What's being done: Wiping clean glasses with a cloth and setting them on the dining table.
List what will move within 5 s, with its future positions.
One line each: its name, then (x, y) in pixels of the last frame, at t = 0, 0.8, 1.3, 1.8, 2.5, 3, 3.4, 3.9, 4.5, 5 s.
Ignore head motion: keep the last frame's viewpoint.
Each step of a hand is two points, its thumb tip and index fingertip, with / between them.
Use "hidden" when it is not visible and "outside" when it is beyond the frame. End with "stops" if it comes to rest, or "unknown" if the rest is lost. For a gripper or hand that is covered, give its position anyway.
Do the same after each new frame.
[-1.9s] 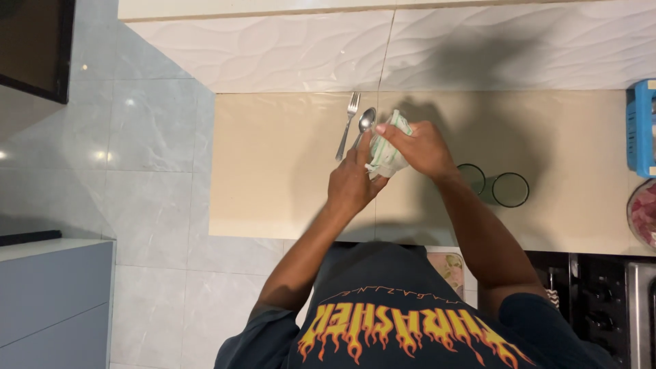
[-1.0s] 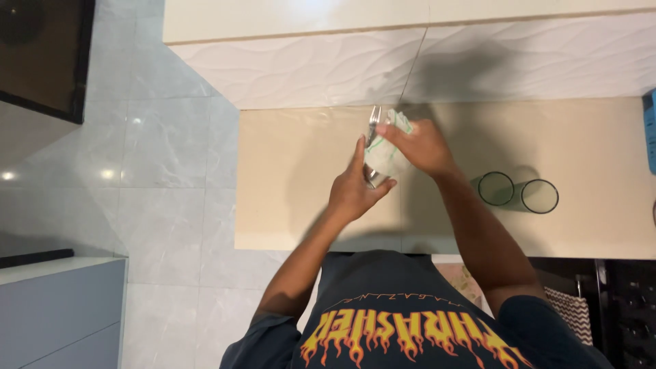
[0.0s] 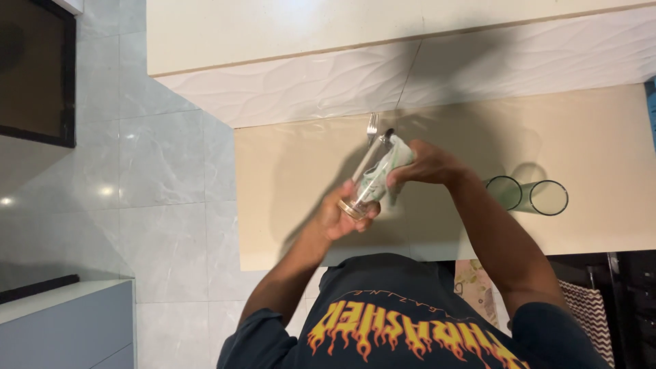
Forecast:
clear drinking glass: (371, 178) (368, 175) (379, 158) (380, 175) (356, 148) (381, 159) (388, 157) (389, 191) (390, 181) (393, 160)
pale green cloth: (387, 169) (387, 164) (385, 146) (394, 161) (389, 158) (405, 124) (420, 145) (412, 167) (412, 154) (407, 129)
left hand: (346, 179)/(379, 181) (350, 189)/(381, 150) (394, 186)/(363, 141) (348, 171)/(397, 174) (340, 143)/(351, 128) (372, 166)/(382, 143) (378, 162)/(383, 144) (369, 156)/(414, 184) (378, 161)/(381, 141) (408, 193)/(374, 146)
right hand: (388, 182)/(388, 174) (387, 170)/(388, 159) (374, 141)/(381, 151) (396, 158)/(390, 149) (375, 203)/(383, 168) (410, 141)/(402, 143) (393, 190)/(396, 157) (423, 155)/(401, 148) (398, 156)/(396, 152) (391, 114)/(402, 130)

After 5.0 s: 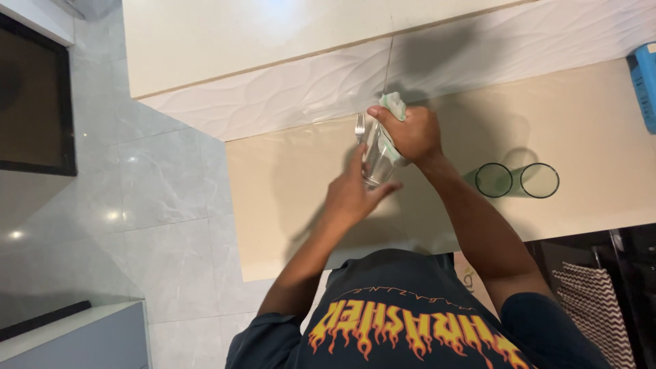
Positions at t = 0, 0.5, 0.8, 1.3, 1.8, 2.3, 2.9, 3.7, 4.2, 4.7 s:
clear drinking glass: (381, 157) (385, 166) (387, 155) (391, 166) (380, 166) (385, 168) (354, 143) (363, 147) (387, 178) (386, 166)
pale green cloth: (392, 125) (405, 138) (395, 133) (409, 128) (385, 148) (385, 138) (379, 167) (393, 154) (398, 145) (418, 143)
left hand: (399, 188)/(361, 144) (360, 177)/(402, 176) (402, 184)/(368, 137) (373, 166)/(382, 148) (405, 190)/(364, 137) (372, 158)/(365, 136) (347, 142)/(342, 120) (345, 155)/(357, 125) (362, 161)/(394, 161) (385, 187)/(392, 158)
right hand: (374, 111)/(387, 127) (392, 132)/(395, 123) (378, 113)/(390, 122) (396, 110)/(394, 124) (373, 131)/(390, 147) (368, 116)/(377, 124) (360, 197)/(386, 158) (383, 180)/(376, 158) (392, 127)/(392, 137) (418, 120)/(416, 126)

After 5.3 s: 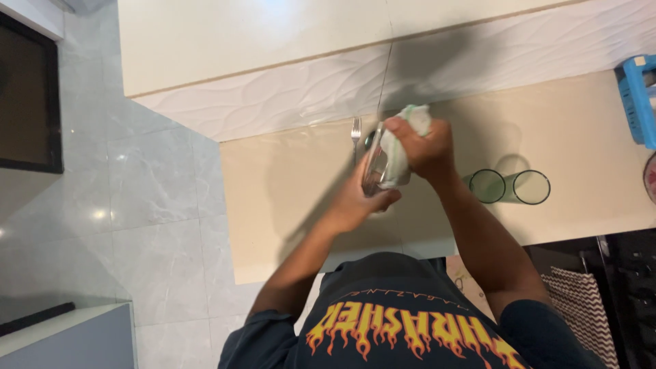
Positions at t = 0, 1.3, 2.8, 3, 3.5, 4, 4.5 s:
clear drinking glass: (381, 162) (381, 170) (358, 135) (358, 156) (365, 150) (374, 156) (359, 129)
pale green cloth: (402, 146) (377, 140) (385, 160) (394, 133) (386, 167) (388, 157) (395, 132)
left hand: (397, 196)/(381, 147) (357, 156)/(375, 146) (355, 141)/(347, 118) (357, 164)/(361, 131) (335, 153)/(346, 114) (346, 161)/(333, 122) (357, 135)/(341, 112)
right hand: (393, 122)/(397, 138) (362, 123)/(365, 121) (365, 199)/(380, 165) (379, 169)/(376, 147) (392, 177)/(390, 156) (388, 174)/(385, 149) (372, 175)/(390, 141)

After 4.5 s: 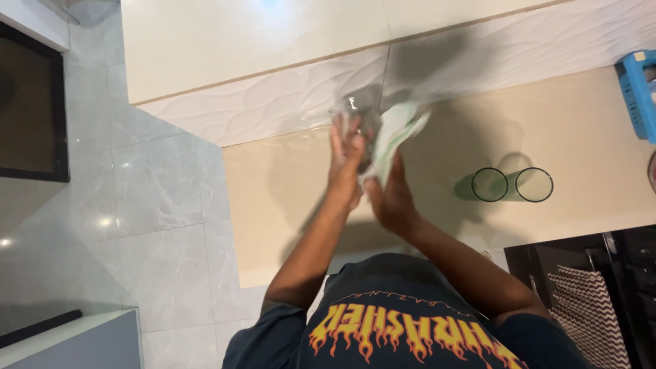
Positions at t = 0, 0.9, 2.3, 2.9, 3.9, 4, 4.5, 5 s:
clear drinking glass: (358, 131) (360, 138) (356, 152) (356, 141) (356, 177) (354, 180) (365, 200) (367, 225)
pale green cloth: (394, 133) (384, 173) (376, 183) (394, 153) (412, 188) (413, 181) (403, 172) (403, 172)
left hand: (356, 138)/(339, 115) (333, 145)/(343, 120) (319, 152)/(326, 112) (364, 168)/(368, 150) (359, 190)/(379, 181) (368, 197)/(368, 183) (389, 226)/(360, 197) (374, 252)/(342, 216)
right hand: (372, 176)/(389, 143) (368, 185)/(374, 163) (374, 184)/(367, 170) (375, 179)/(383, 160) (409, 202)/(412, 195) (407, 190)/(414, 181) (402, 205)/(402, 182) (354, 260)/(370, 210)

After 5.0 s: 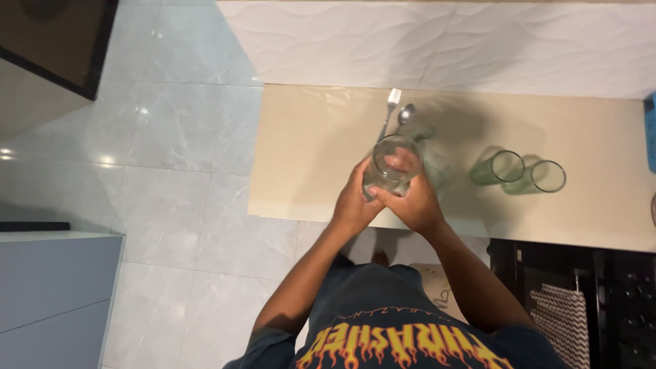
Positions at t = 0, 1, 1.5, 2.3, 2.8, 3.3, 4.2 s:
clear drinking glass: (393, 166) (178, 71) outside outside outside outside outside
left hand: (391, 194)/(371, 155) (107, 111)/(101, 95) outside outside outside outside outside
right hand: (373, 194)/(399, 152) (162, 95)/(184, 58) outside outside outside outside outside

